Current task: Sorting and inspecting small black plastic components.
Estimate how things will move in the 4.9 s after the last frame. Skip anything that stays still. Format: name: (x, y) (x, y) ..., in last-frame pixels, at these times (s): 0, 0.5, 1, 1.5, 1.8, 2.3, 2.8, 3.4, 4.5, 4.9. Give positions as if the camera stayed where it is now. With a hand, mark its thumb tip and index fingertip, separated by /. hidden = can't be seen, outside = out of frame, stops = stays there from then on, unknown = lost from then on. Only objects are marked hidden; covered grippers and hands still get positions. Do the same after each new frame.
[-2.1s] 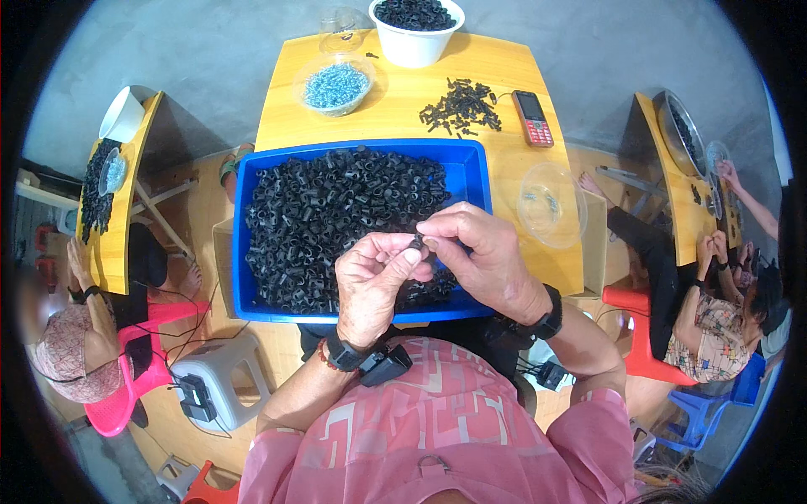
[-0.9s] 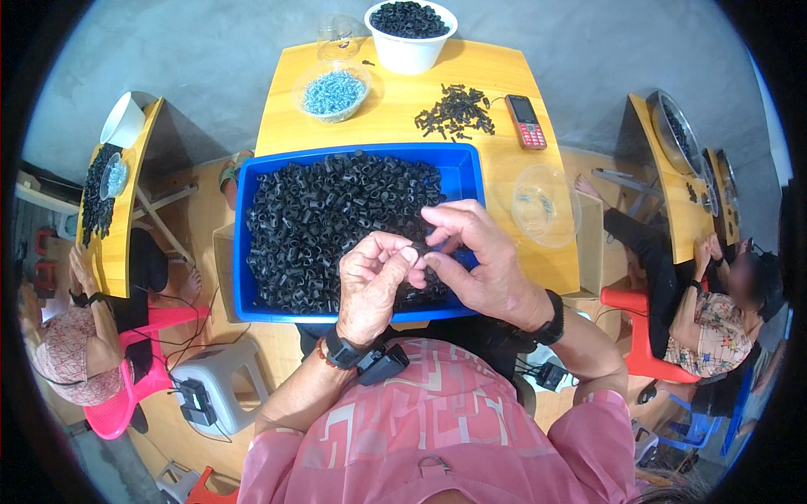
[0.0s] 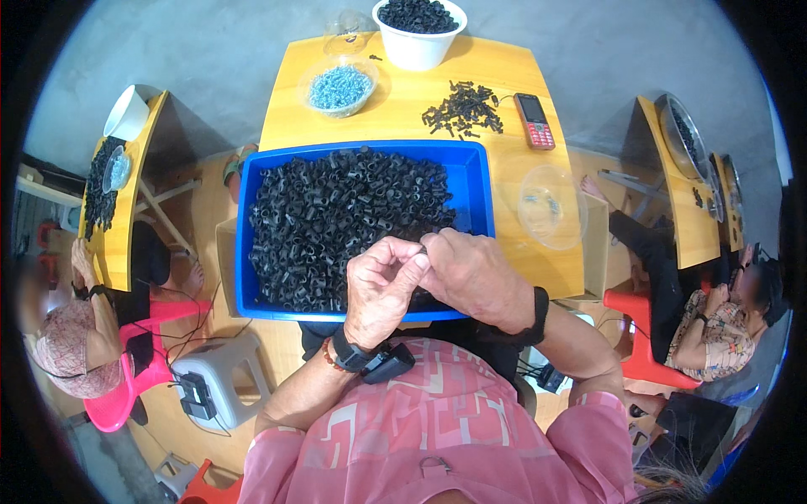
small black plastic clip: (424, 253) (355, 254) (178, 293) hidden hidden hidden hidden hidden hidden hidden
small black plastic clip piece: hidden hidden hidden hidden (446, 217) (438, 238) (429, 262) (429, 262) hidden hidden
small metal spring: hidden hidden hidden hidden hidden hidden hidden hidden (476, 229) (450, 228)
left hand: (425, 259)/(424, 257) (351, 267)/(352, 259) (173, 297)/(182, 294) (231, 288)/(239, 283) (232, 271)/(243, 272) (173, 281)/(175, 266) (432, 270)/(417, 260) (425, 268)/(431, 256) (436, 235)/(438, 233) (454, 239)/(446, 231)
right hand: (419, 273)/(438, 255) (447, 244)/(452, 231) (442, 278)/(445, 261) (435, 256)/(440, 252) (454, 225)/(449, 213) (454, 245)/(449, 229) (448, 275)/(442, 256) (543, 196)/(543, 197) (483, 224)/(478, 218) (457, 229)/(453, 216)

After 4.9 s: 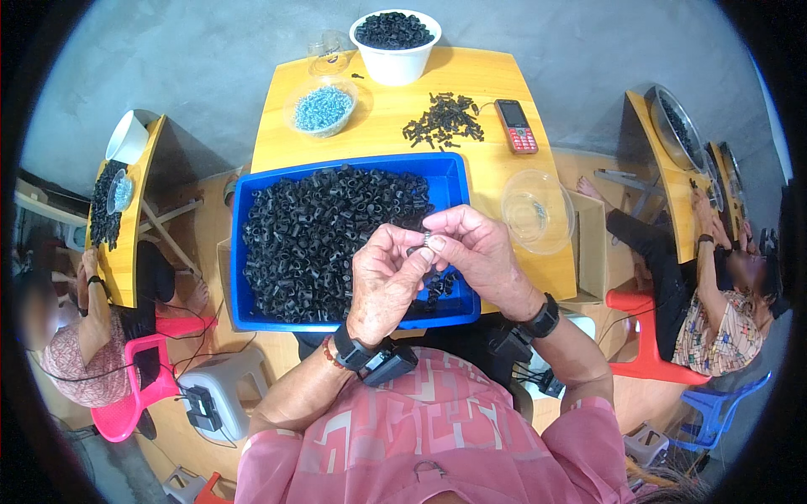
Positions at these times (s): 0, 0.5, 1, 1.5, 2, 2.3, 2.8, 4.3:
clear plastic bowl with a few springs: (538, 212) (538, 212) (538, 212) (538, 212) (538, 212) (510, 226) (508, 217) (508, 217)
small metal spring: (427, 238) (429, 240) (467, 225) (536, 198) (519, 208) (507, 215) (484, 228) hidden
left hand: (431, 249)/(424, 241) (424, 244)/(423, 245) (460, 225)/(462, 231) (536, 201)/(531, 202) (532, 201)/(528, 202) (503, 204)/(508, 202) (409, 256)/(405, 239) (402, 260)/(401, 254)
right hand: (434, 239)/(430, 227) (437, 240)/(430, 231) (478, 226)/(465, 217) (547, 201)/(539, 196) (564, 213)/(567, 210) (545, 228)/(547, 223) (494, 223)/(484, 213) (418, 263)/(403, 242)

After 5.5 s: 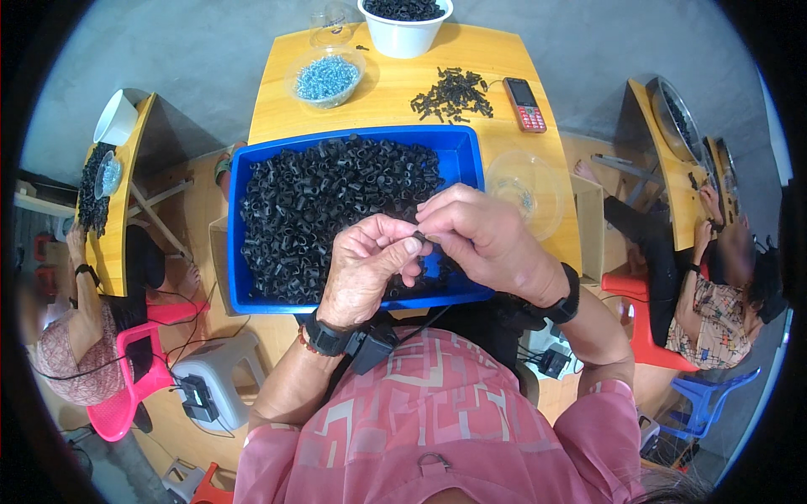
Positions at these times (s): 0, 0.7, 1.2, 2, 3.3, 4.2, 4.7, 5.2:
small black plastic clip piece: (419, 237) (398, 234) (402, 236) (407, 237) (415, 240) (345, 242) (169, 294) hidden
small black plastic clip piece: hidden hidden (419, 233) (411, 232) (418, 238) (347, 240) (171, 295) hidden
left hand: (413, 241)/(414, 233) (395, 237)/(393, 232) (397, 241)/(398, 228) (405, 244)/(404, 232) (413, 246)/(413, 241) (336, 253)/(338, 243) (165, 298)/(174, 292) (225, 275)/(234, 274)
right hand: (437, 233)/(433, 228) (448, 245)/(441, 240) (437, 239)/(430, 230) (426, 230)/(419, 222) (411, 258)/(431, 241) (445, 234)/(448, 217) (425, 271)/(430, 257) (435, 249)/(437, 242)

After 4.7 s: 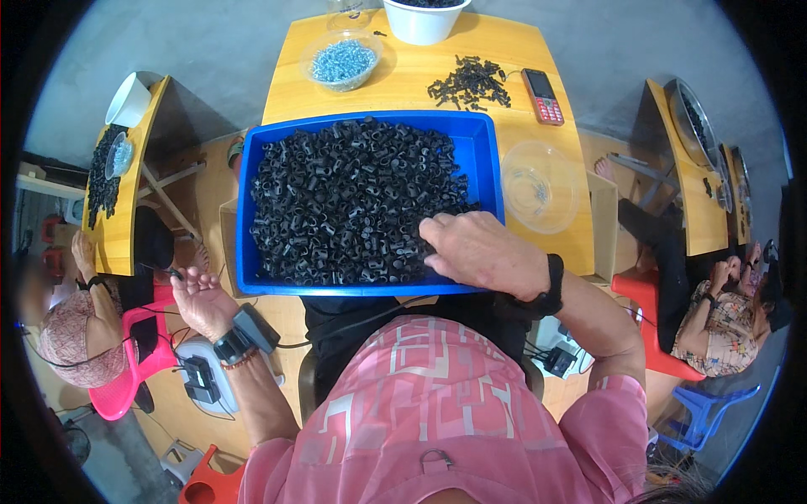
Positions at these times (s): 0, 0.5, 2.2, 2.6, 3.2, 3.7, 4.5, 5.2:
small metal spring: hidden hidden hidden hidden (509, 179) (505, 182) (460, 205) (443, 226)
left hand: (171, 277)/(181, 271) (234, 257)/(243, 256) (441, 234)/(443, 226) unknown
right hand: (437, 258)/(442, 243) (447, 235)/(449, 229) (532, 178)/(531, 177) (527, 178)/(526, 177) (516, 181)/(510, 170) (512, 181)/(501, 167) (463, 207)/(456, 199) (457, 225)/(449, 216)

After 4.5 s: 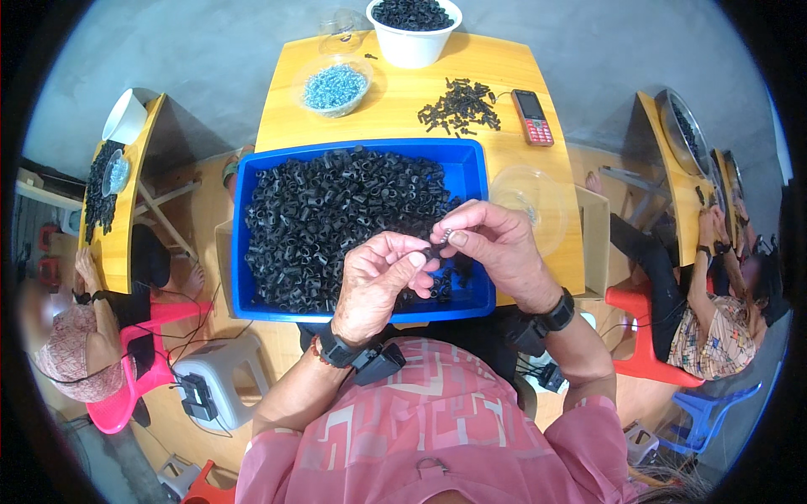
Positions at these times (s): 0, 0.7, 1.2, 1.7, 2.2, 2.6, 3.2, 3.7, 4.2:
small black plastic clip piece: (430, 253) (428, 257) (422, 251) (424, 254) (427, 256) (432, 260) (428, 259) (419, 259) (397, 240)
small metal spring: (448, 234) (431, 256) hidden hidden hidden hidden hidden hidden hidden
left hand: (418, 255)/(422, 244) (421, 260)/(422, 249) (416, 255)/(416, 246) (416, 257)/(419, 250) (420, 260)/(422, 251) (418, 260)/(421, 251) (415, 260)/(419, 252) (410, 260)/(413, 252) (391, 246)/(395, 233)
right hand: (451, 237)/(444, 229) (445, 254)/(437, 246) (443, 251)/(430, 245) (441, 253)/(435, 246) (444, 258)/(439, 251) (446, 258)/(444, 248) (443, 257)/(441, 250) (439, 260)/(428, 248) (452, 256)/(446, 253)

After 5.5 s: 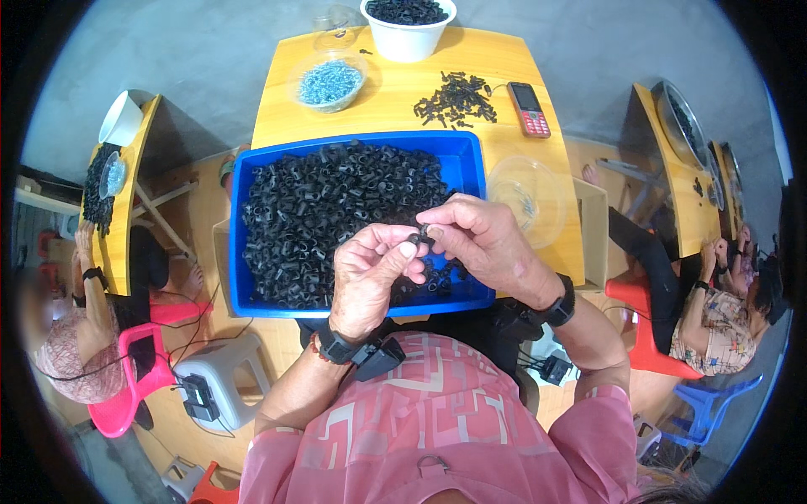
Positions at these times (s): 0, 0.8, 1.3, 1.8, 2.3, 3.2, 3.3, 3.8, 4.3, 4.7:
small black plastic clip piece: (414, 239) (419, 247) (421, 242) (422, 244) (427, 244) (430, 254) (430, 254) (428, 254) (425, 250) hidden
small black plastic clip piece: (426, 236) (423, 244) (423, 241) (425, 243) (428, 243) (433, 253) (432, 253) (431, 254) (427, 250) hidden
left hand: (409, 243)/(414, 235) (419, 252)/(417, 243) (418, 243)/(422, 237) (414, 246)/(418, 243) (424, 250)/(426, 251) (428, 265)/(427, 264) (429, 265)/(428, 264) (428, 263)/(427, 261) (423, 261)/(423, 259) (419, 259)/(420, 257)
right hand: (436, 230)/(427, 222) (441, 255)/(437, 242) (442, 261)/(440, 246) (431, 262)/(434, 240) (426, 262)/(443, 247) (426, 269)/(435, 248) (427, 267)/(435, 245) (422, 269)/(421, 233) (420, 266)/(418, 227) (417, 265)/(415, 227)

